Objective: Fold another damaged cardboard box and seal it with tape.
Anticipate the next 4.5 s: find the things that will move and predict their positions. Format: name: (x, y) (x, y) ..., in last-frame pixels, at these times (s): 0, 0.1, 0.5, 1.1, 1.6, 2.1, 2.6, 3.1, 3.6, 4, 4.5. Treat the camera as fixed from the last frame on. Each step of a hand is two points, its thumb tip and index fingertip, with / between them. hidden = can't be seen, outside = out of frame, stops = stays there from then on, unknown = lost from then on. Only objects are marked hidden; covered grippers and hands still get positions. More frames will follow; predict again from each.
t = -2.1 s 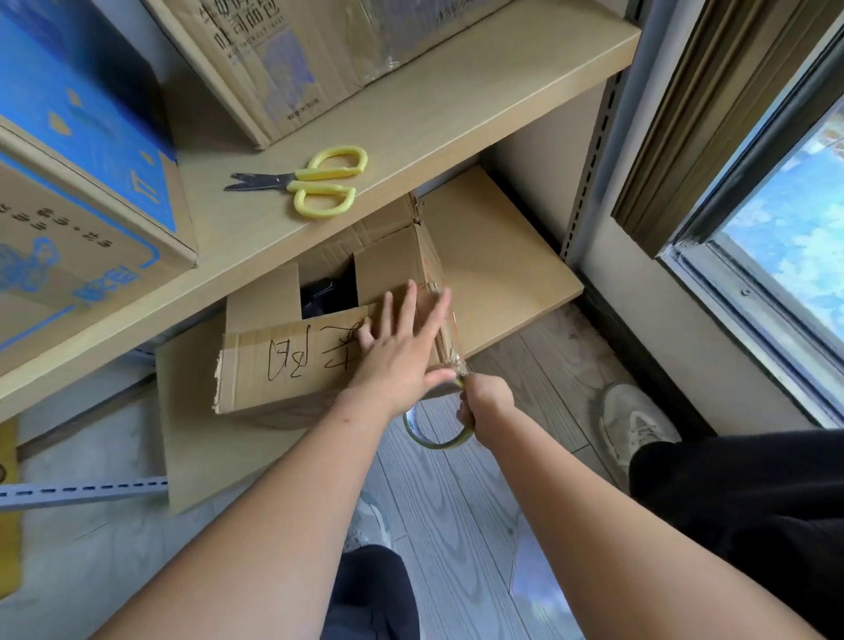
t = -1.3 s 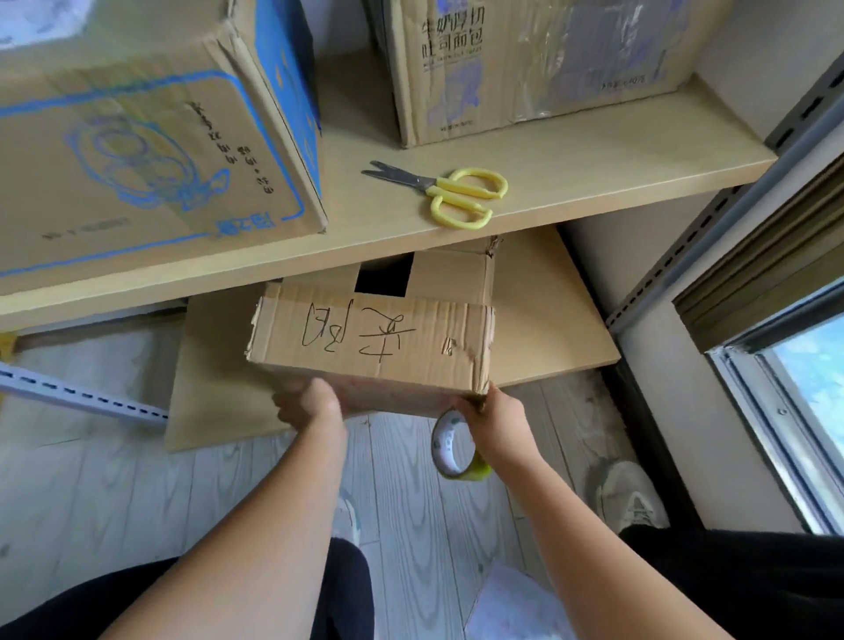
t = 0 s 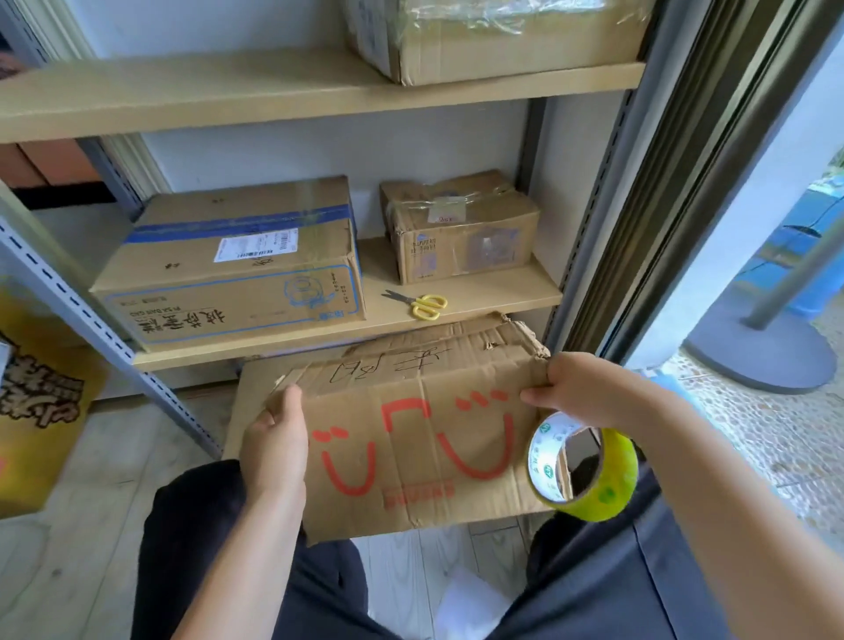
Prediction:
worn cardboard box with red smiley print: (415, 429) (419, 432) (433, 324) (484, 238) (448, 257) (455, 262) (457, 258) (454, 257) (444, 260) (452, 236) (474, 197)
yellow-green roll of clear tape: (583, 466) (610, 474) (659, 414) (561, 376) (546, 359) (507, 328) (516, 329) (468, 307) (508, 354) (528, 349) (528, 315)
left hand: (287, 385)/(300, 416) (275, 365)/(287, 402) (251, 277)/(277, 299) (351, 210)/(346, 220) (589, 364)/(562, 369) (548, 354)/(490, 341) (541, 333)/(495, 346) (516, 318)/(472, 327) (345, 234)/(315, 259) (325, 233)/(310, 218) (340, 186)/(331, 159)
right hand: (519, 391)/(557, 403) (535, 384)/(583, 401) (591, 301)/(649, 332) (557, 294)/(564, 323) (507, 301)/(531, 308) (551, 289)/(575, 315) (529, 308)/(535, 325) (518, 295)/(531, 306) (512, 296)/(527, 294) (529, 270)/(550, 300) (556, 237)/(555, 269)

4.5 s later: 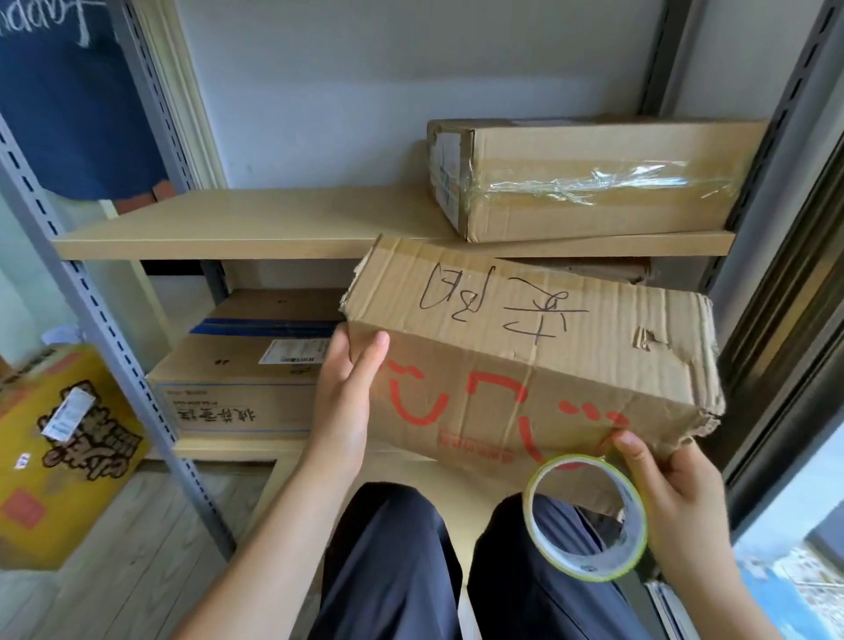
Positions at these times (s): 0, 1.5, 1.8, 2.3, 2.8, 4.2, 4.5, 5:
worn cardboard box with red smiley print: (527, 369) (336, 300) (342, 299) (343, 293) (338, 290) (332, 284) stops
yellow-green roll of clear tape: (584, 517) (391, 389) (394, 393) (394, 370) (398, 379) (349, 381) (343, 386) (312, 393)
yellow-handled scissors: hidden (489, 421) (463, 338) (458, 343) (456, 339) (406, 386) (394, 382) (404, 462)
left hand: (389, 337)/(386, 308) (379, 352)/(380, 357) (375, 356)/(380, 346) (435, 382)/(410, 387) (410, 371)/(386, 379) (399, 350)/(384, 364) (390, 347)/(372, 361) (361, 370)/(352, 382)
right hand: (624, 432)/(622, 458) (483, 426)/(496, 432) (427, 346)/(459, 351) (416, 341)/(448, 359) (416, 340)/(450, 358) (396, 377)/(373, 421) (380, 382)/(375, 416) (385, 471)/(423, 483)

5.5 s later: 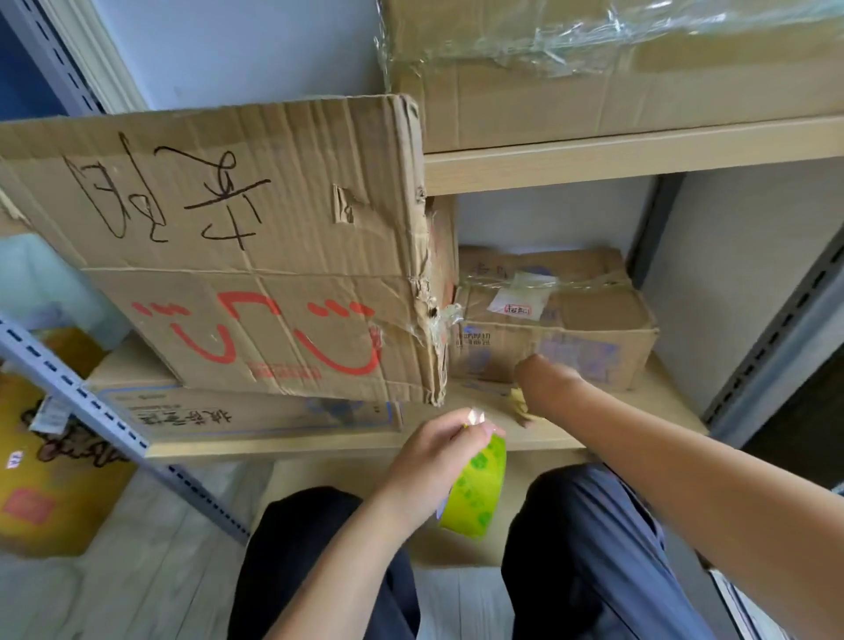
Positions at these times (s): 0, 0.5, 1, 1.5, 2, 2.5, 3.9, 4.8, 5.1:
yellow-green roll of clear tape: (471, 482) (486, 455) (499, 467) (441, 483) (367, 400) (360, 379) hidden (369, 382) (384, 410)
yellow-handled scissors: (520, 402) (511, 383) (540, 395) (540, 395) (540, 395) (540, 395) (517, 402) (410, 419) (416, 425)
left hand: (495, 429)/(507, 446) (498, 404)/(513, 414) (528, 413)/(522, 426) (499, 476)/(456, 420) (427, 396)/(346, 385) (407, 364)/(333, 365) (373, 359)/(377, 372) (380, 366)/(384, 384) (369, 377)/(373, 396)
right hand: (536, 390)/(526, 372) (530, 374)/(525, 372) (498, 404)/(491, 410) (478, 345)/(479, 360) (456, 318)/(456, 323) (438, 340)/(452, 324) (525, 408)/(538, 402) (399, 449)/(393, 449) (394, 454)/(431, 470)

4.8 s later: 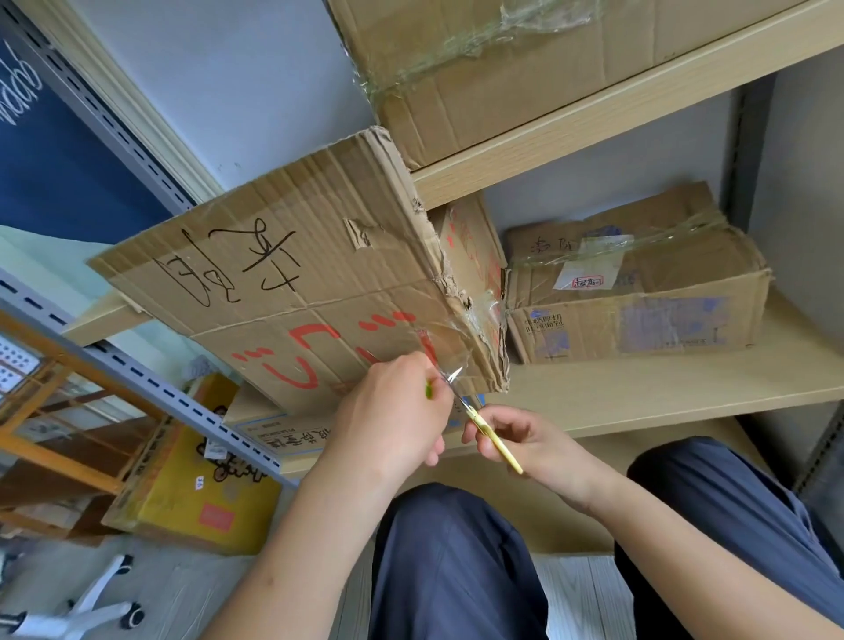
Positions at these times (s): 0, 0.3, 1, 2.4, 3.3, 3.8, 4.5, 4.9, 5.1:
worn cardboard box with red smiley print: (330, 284) (330, 284) (330, 284) (330, 284) (307, 290) (312, 306) stops
yellow-green roll of clear tape: (430, 391) (449, 415) (494, 474) (444, 407) (369, 363) (389, 368) (400, 374) (386, 376) (390, 381)
yellow-handled scissors: (477, 420) (485, 424) (594, 357) (634, 347) (634, 347) (634, 347) (500, 430) (459, 430) (445, 422)
left hand: (437, 373)/(445, 390) (430, 385)/(438, 403) (509, 419)/(518, 434) (493, 399)/(417, 302) (419, 339)/(390, 377) (416, 345)/(380, 359) (418, 359)/(416, 366) (408, 368)/(411, 372) (410, 385)/(411, 372)
right hand: (473, 450)/(471, 449) (470, 455)/(513, 466) (646, 361)/(619, 361) (536, 337)/(545, 353) (432, 313)/(450, 285) (533, 326)/(525, 306) (495, 468)/(502, 465) (457, 449)/(453, 460) (445, 434)/(442, 457)

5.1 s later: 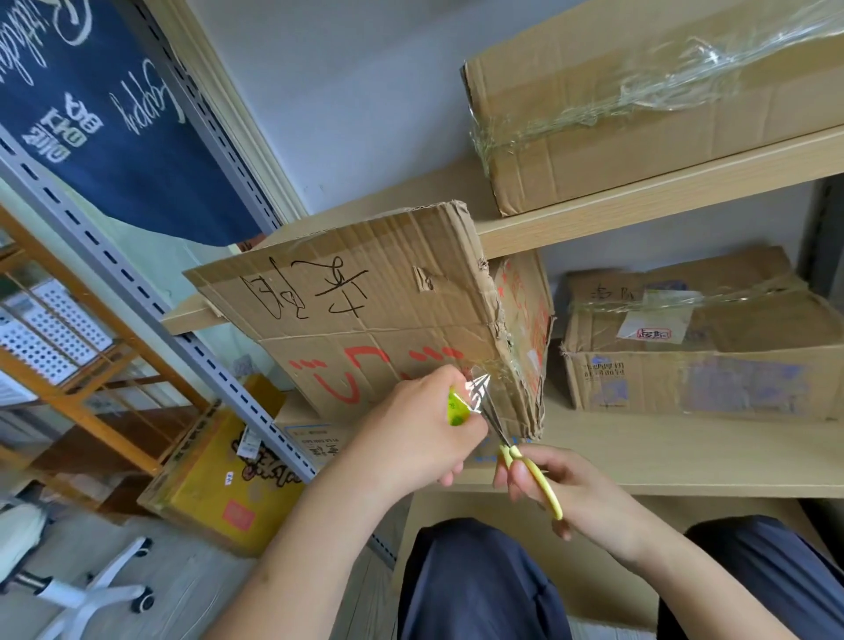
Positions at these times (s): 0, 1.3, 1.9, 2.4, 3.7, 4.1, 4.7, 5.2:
worn cardboard box with red smiley print: (396, 323) (396, 323) (398, 335) (373, 392) outside outside outside outside
yellow-green roll of clear tape: (456, 406) (508, 515) (444, 475) (393, 514) outside outside outside (494, 634)
yellow-handled scissors: (512, 455) (653, 420) (662, 443) (662, 443) hidden hidden hidden hidden
left hand: (476, 414)/(476, 401) (518, 502)/(525, 464) (451, 421)/(437, 431) (381, 463)/(387, 458) (385, 626)/(363, 619) outside (571, 622)/(553, 592) (518, 542)/(498, 527)
right hand: (508, 468)/(496, 490) (705, 424)/(685, 424) (510, 337)/(501, 371) (510, 293)/(532, 281) (729, 589)/(727, 520) unknown

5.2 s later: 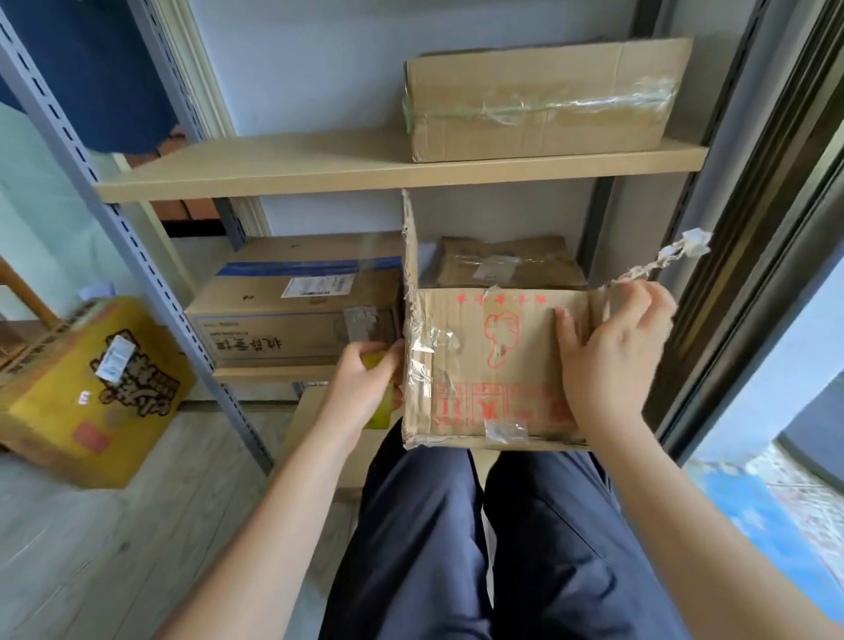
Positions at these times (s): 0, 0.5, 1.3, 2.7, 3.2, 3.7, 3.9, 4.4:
worn cardboard box with red smiley print: (501, 363) (508, 348) (487, 348) (487, 348) (485, 356) (494, 310) (478, 292) (480, 270)
yellow-green roll of clear tape: (378, 389) (346, 439) (420, 503) (434, 477) (423, 475) (424, 425) (417, 433) (426, 388)
left hand: (400, 334)/(387, 341) (358, 405)/(362, 386) (441, 487)/(445, 436) (433, 434)/(437, 445) (424, 427)/(425, 432) (432, 402)/(415, 349) (434, 402)/(416, 376) (427, 345)/(411, 336)
right hand: (569, 309)/(618, 289) (433, 425)/(422, 360) (425, 434)/(413, 422) (425, 277)/(425, 287) (412, 301)/(438, 254) (440, 407)/(423, 345) (429, 364)/(408, 322) (423, 333)/(407, 294)

